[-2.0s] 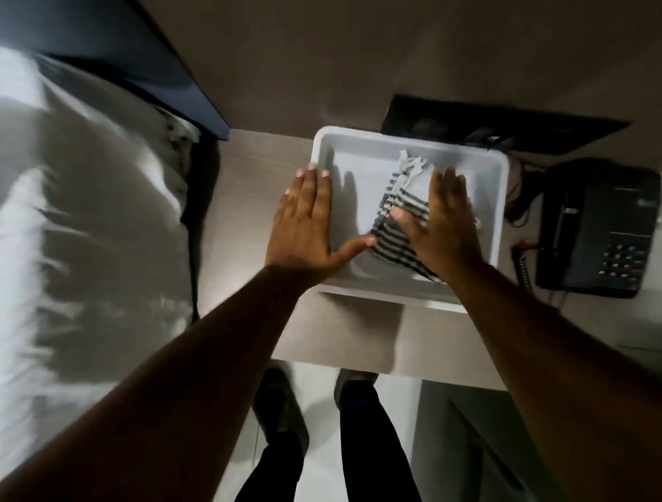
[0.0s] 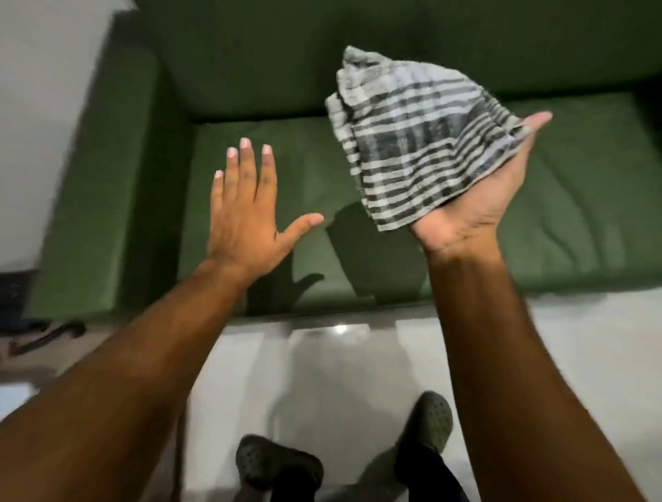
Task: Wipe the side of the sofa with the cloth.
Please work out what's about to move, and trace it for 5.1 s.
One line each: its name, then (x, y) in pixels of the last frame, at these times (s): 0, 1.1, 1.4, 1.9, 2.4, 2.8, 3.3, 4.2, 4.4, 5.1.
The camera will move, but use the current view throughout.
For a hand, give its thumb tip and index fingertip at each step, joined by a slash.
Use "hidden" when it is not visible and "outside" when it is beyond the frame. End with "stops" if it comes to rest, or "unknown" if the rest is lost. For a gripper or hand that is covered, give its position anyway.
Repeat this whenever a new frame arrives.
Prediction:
black and white checked cloth: (419, 140) (593, 359) (579, 313) (599, 302) (601, 300) (586, 301) (630, 291) (622, 292) (617, 294) (512, 306)
left hand: (316, 211)/(262, 149) (659, 304)/outside (640, 293)/outside (639, 293)/outside (643, 291)/outside (640, 289)/outside (642, 290)/outside (644, 290)/outside (642, 286)/outside (548, 294)/(581, 277)
right hand: (508, 121)/(429, 92) (598, 368)/(592, 357) (572, 313)/(576, 308) (586, 290)/(596, 300) (584, 290)/(601, 299) (580, 293)/(580, 297) (622, 281)/(626, 284) (609, 284)/(617, 290) (604, 284)/(613, 289) (498, 293)/(515, 302)

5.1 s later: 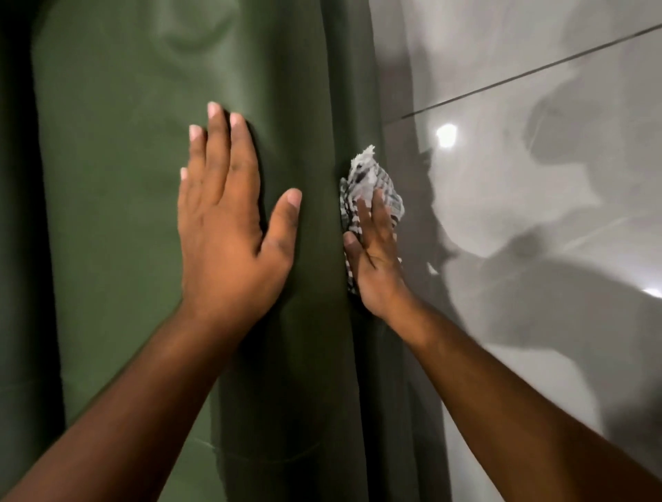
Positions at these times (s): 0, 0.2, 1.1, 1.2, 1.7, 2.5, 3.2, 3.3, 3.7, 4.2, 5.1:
black and white checked cloth: (369, 202) (357, 98) (384, 293) (382, 219) (397, 346) (397, 285) (392, 208) (394, 238) (388, 202) (385, 170) (372, 163)
left hand: (289, 188)/(230, 113) (292, 180)/(229, 115) (315, 400)/(239, 338) (320, 390)/(244, 337) (324, 385)/(245, 333) (321, 380)/(246, 326) (312, 253)/(237, 161) (303, 175)/(223, 76) (293, 98)/(211, 1) (298, 94)/(219, 4) (292, 103)/(218, 18)
right hand: (345, 230)/(363, 190) (336, 131)/(351, 102) (358, 321)/(376, 283) (363, 243)/(378, 212) (372, 374)/(394, 338) (380, 311)/(395, 281) (372, 227)/(386, 198) (375, 259)/(394, 224) (369, 223)/(390, 187) (368, 202)/(381, 169) (349, 194)/(365, 160)

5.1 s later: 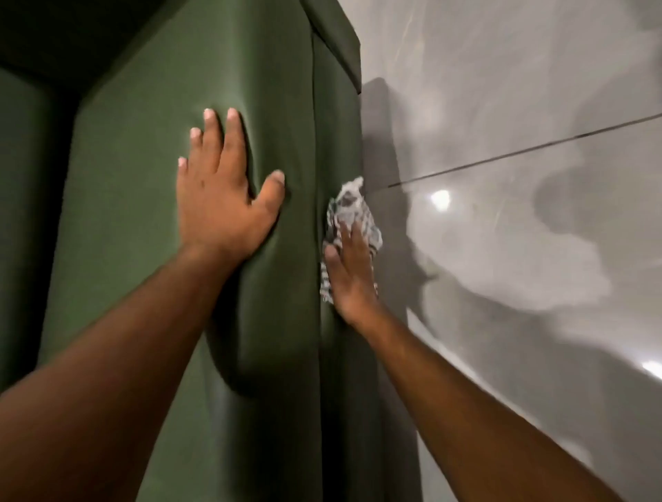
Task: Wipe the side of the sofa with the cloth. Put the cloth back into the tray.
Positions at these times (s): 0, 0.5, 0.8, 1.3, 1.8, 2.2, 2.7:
black and white checked cloth: (350, 223) (359, 464) outside hidden hidden hidden hidden
left hand: (276, 173)/(225, 110) outside/(213, 483) outside unknown
right hand: (327, 248)/(345, 219) outside/(356, 464) outside unknown

